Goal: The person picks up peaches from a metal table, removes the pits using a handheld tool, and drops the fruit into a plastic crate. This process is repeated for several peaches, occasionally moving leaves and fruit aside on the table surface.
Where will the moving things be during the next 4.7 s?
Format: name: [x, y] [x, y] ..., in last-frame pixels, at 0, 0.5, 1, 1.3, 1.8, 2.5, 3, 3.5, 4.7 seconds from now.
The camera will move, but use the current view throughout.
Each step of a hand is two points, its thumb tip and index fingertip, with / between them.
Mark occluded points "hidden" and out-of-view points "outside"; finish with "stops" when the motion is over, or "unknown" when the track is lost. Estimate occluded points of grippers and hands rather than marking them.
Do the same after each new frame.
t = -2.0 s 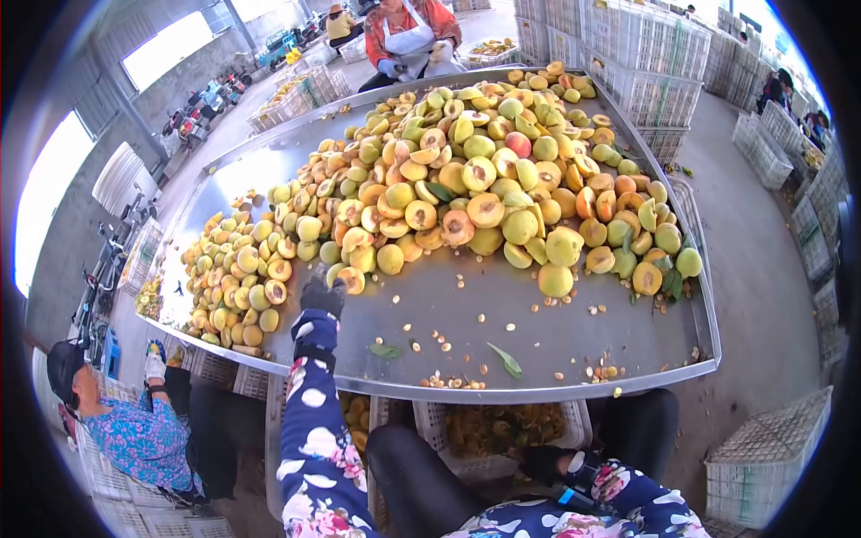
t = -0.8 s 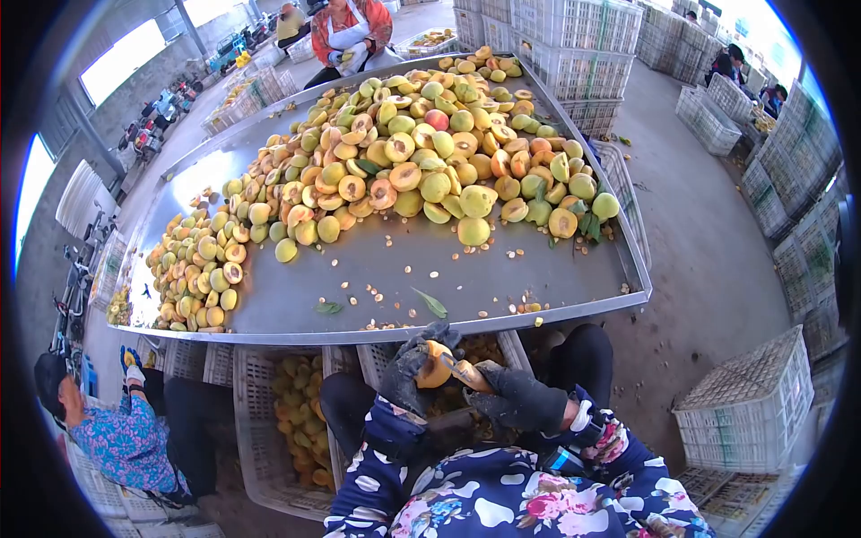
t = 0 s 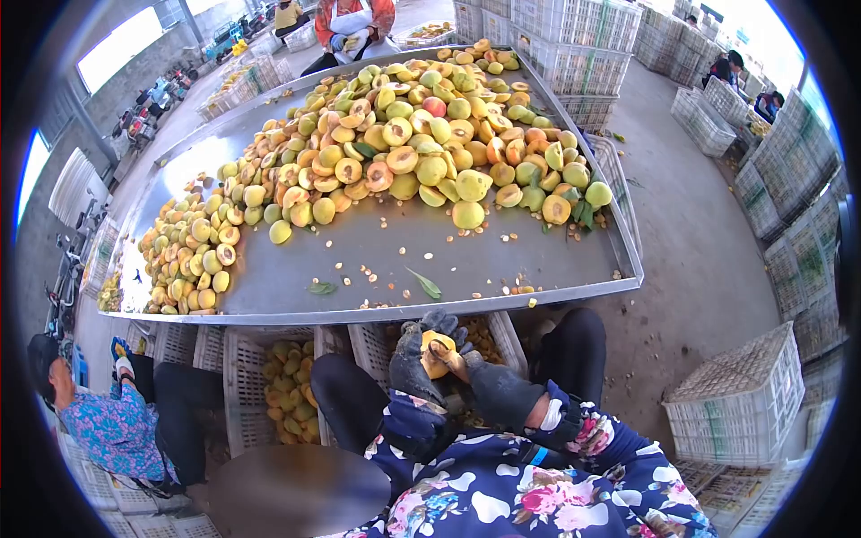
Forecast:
wooden-handled pitting tool: [451, 359] [448, 374] [442, 374] [438, 374] [446, 375] [443, 376] hidden hidden [471, 314]
orange peach half: [378, 176] [378, 176] [378, 176] [378, 176] [378, 176] [378, 176] [378, 176] [378, 176] [404, 282]
left hand: [417, 331]/[444, 322] [446, 354]/[455, 337] [444, 354]/[446, 337] [414, 335]/[435, 328] [417, 335]/[443, 335] [404, 338]/[427, 322] [282, 340]/[281, 333] [360, 176]/[351, 168] [388, 266]/[411, 251]
right hand: [462, 386]/[457, 366] [461, 393]/[461, 381] [455, 401]/[455, 383] [449, 405]/[443, 398] [455, 397]/[448, 401] [451, 399]/[442, 407] [484, 396]/[481, 388] [466, 390]/[472, 387] [478, 345]/[472, 324]

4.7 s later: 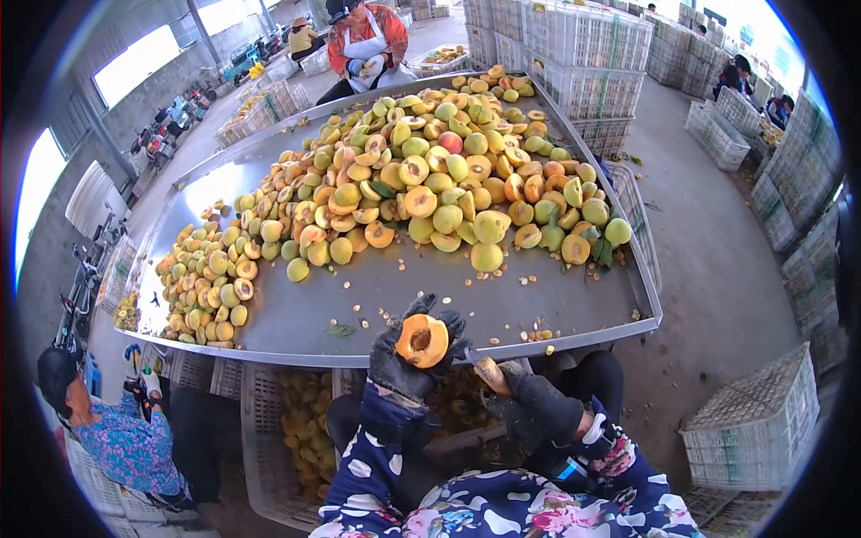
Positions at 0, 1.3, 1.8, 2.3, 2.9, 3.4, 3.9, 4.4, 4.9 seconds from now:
wooden-handled pitting tool: [487, 370] [460, 411] [455, 418] [458, 420] [453, 428] [458, 428] [470, 423] [482, 391] [486, 379]
orange peach half: [421, 340] [447, 396] [446, 404] [448, 405] [449, 403] [454, 402] [439, 395] hidden hidden
left hand: [405, 322]/[428, 305] [455, 392]/[456, 385] [455, 404]/[460, 392] [456, 398]/[461, 392] [429, 389]/[447, 371] [426, 387]/[450, 371] [430, 383]/[442, 373] [315, 347]/[312, 337] [472, 220]/[464, 197]
right hand: [493, 400]/[488, 378] [468, 436]/[462, 421] [459, 438]/[456, 427] [462, 439]/[461, 444] [450, 450]/[448, 449] [456, 448]/[457, 453] [472, 441]/[466, 447] [485, 411]/[488, 406] [488, 400]/[491, 397]

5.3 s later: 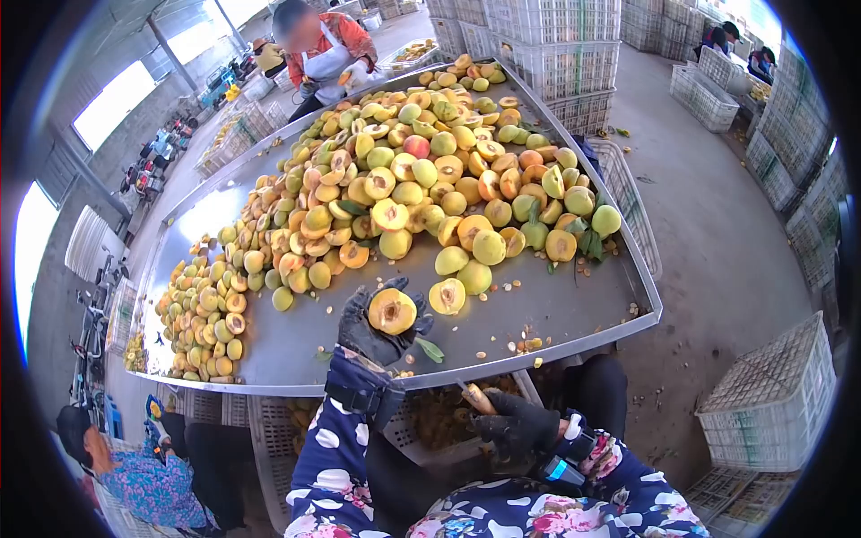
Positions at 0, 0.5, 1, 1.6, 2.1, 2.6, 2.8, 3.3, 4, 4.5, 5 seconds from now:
wooden-handled pitting tool: [476, 398] [452, 415] [453, 433] [443, 450] [436, 460] [440, 466] [434, 468] [432, 466] [470, 441] [489, 427] [475, 424]
yellow peach half: [391, 312] [434, 402] [442, 413] [429, 435] [433, 427] [436, 435] [433, 432] [435, 421] hidden hidden hidden
yellow peach half: [448, 296] [448, 296] [448, 296] [448, 296] [448, 296] [448, 296] [448, 296] [448, 296] [448, 296] [458, 301] [417, 400]
left hand: [362, 291]/[402, 284] [409, 387]/[425, 367] [425, 402]/[446, 383] [433, 429]/[443, 412] [410, 412]/[435, 402] [424, 425]/[446, 413] [404, 418]/[433, 407] [400, 411]/[424, 391] [303, 402]/[298, 396] [460, 305]/[461, 280] [417, 406]/[426, 370]
right hand: [480, 426]/[471, 406] [461, 446]/[459, 426] [461, 461]/[454, 430] [456, 471]/[446, 452] [442, 483]/[437, 478] [444, 490]/[444, 485] [437, 491]/[438, 491] [439, 487]/[435, 490] [502, 451]/[500, 438] [495, 444]/[496, 431] [484, 453]/[475, 434]

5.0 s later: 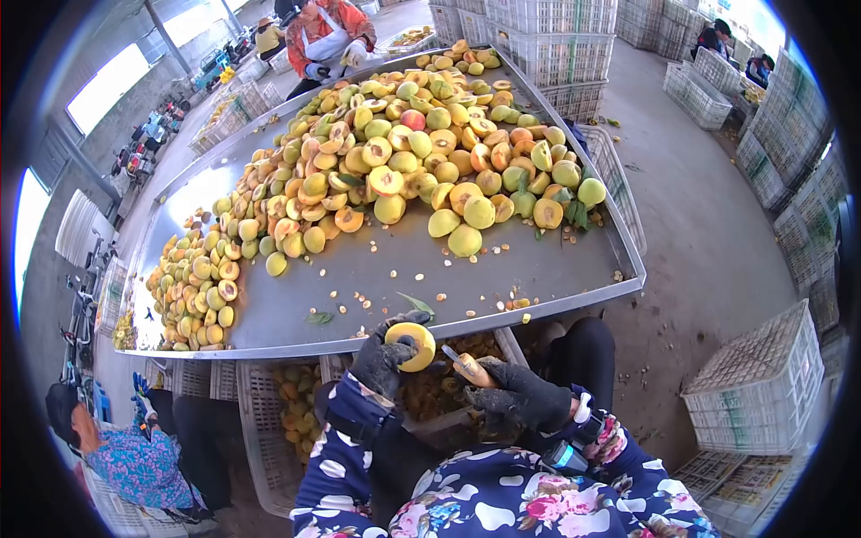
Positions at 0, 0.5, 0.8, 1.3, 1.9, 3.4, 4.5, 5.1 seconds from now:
wooden-handled pitting tool: [468, 367] [446, 405] [449, 402] [445, 400] [437, 414] hidden [439, 357] [431, 370]
yellow peach half: [410, 347] [420, 388] [423, 392] [427, 388] [431, 393] hidden hidden hidden
yellow peach half: [443, 223] [443, 223] [443, 223] [443, 223] [443, 223] [443, 223] [412, 351] [419, 360]
left hand: [410, 351]/[419, 319] [388, 376]/[420, 352] [396, 376]/[422, 353] [401, 370]/[428, 350] [408, 370]/[430, 361] [422, 243]/[427, 215] [382, 328]/[415, 317] [421, 347]/[427, 330]
right hand: [477, 397]/[468, 379] [452, 438]/[450, 416] [456, 433]/[454, 411] [452, 429]/[443, 402] [446, 442]/[441, 421] [474, 417]/[472, 407] [451, 393]/[453, 366] [446, 393]/[448, 378]

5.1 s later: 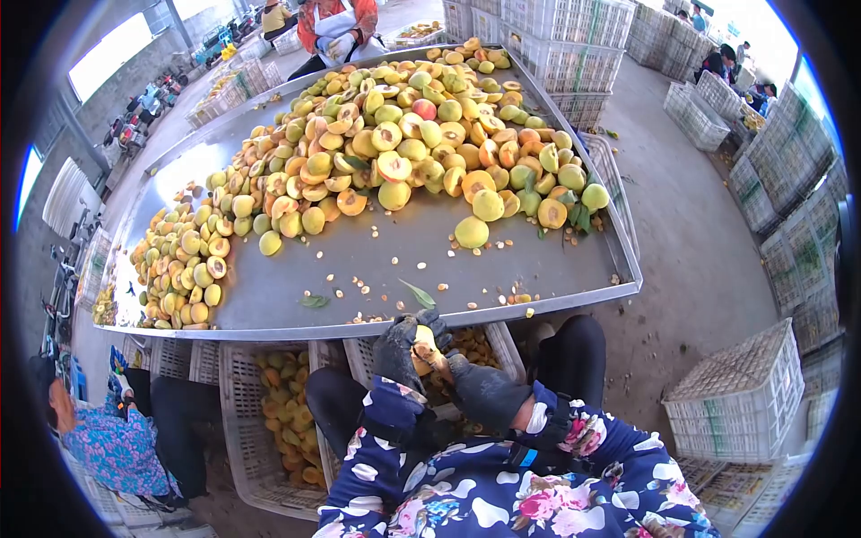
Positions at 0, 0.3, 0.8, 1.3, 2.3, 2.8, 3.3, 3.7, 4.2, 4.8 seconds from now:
wooden-handled pitting tool: [436, 359] [432, 366] [430, 367] [436, 369] [440, 370] [461, 376] [458, 383] [461, 375] [466, 349] [455, 360]
yellow peach half: [422, 350] [419, 346] [420, 348] [422, 349] [424, 345] [358, 347] hidden hidden hidden hidden
yellow-green peach half: [471, 233] [471, 233] [471, 233] [471, 233] [471, 233] [471, 233] [471, 233] [471, 232] [424, 330] [431, 352]
left hand: [427, 335]/[432, 319] [412, 336]/[423, 323] [408, 340]/[413, 328] [414, 344]/[408, 329] [417, 327]/[430, 316] [334, 319]/[355, 307] [455, 243]/[442, 225] [480, 218]/[485, 226] [430, 314]/[447, 304] [428, 332]/[444, 325]
right hand: [451, 383]/[453, 369] [441, 395]/[437, 378] [435, 389]/[430, 387] [437, 394]/[428, 388] [447, 394]/[436, 394] [473, 399]/[472, 385] [469, 399]/[469, 390] [473, 385]/[467, 392] [477, 382]/[476, 357] [467, 389]/[466, 366]

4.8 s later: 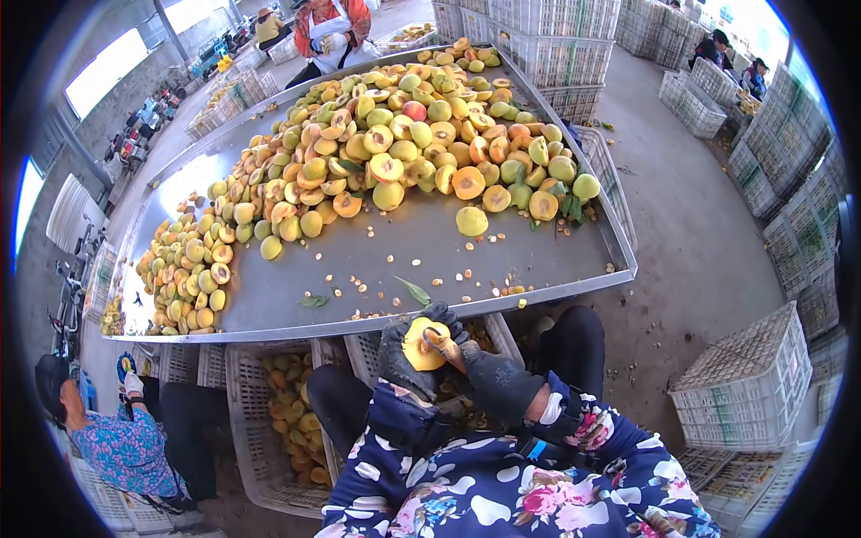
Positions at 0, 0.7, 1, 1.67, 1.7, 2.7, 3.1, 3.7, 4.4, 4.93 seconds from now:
wooden-handled pitting tool: [448, 351] [444, 364] [436, 365] [437, 371] [437, 371] [457, 380] [461, 369] [458, 334] [442, 360] [428, 369]
yellow-green peach half: [471, 221] [471, 221] [471, 221] [471, 221] [471, 221] [471, 221] [476, 217] [414, 312] [418, 351] [409, 359]
left hand: [421, 325]/[437, 318] [428, 330]/[439, 320] [421, 340]/[417, 324] [401, 330]/[426, 322] [401, 328]/[426, 320] [368, 271]/[367, 256] [487, 224]/[476, 205] [388, 285]/[426, 273] [388, 339]/[409, 311] [401, 344]/[399, 322]
right hand: [460, 379]/[459, 357] [450, 391]/[444, 383] [440, 390]/[428, 389] [444, 397]/[435, 398] [444, 397]/[435, 398] [470, 398]/[468, 384] [469, 384]/[468, 391] [465, 369]/[464, 343] [450, 395]/[453, 374] [442, 403]/[442, 372]

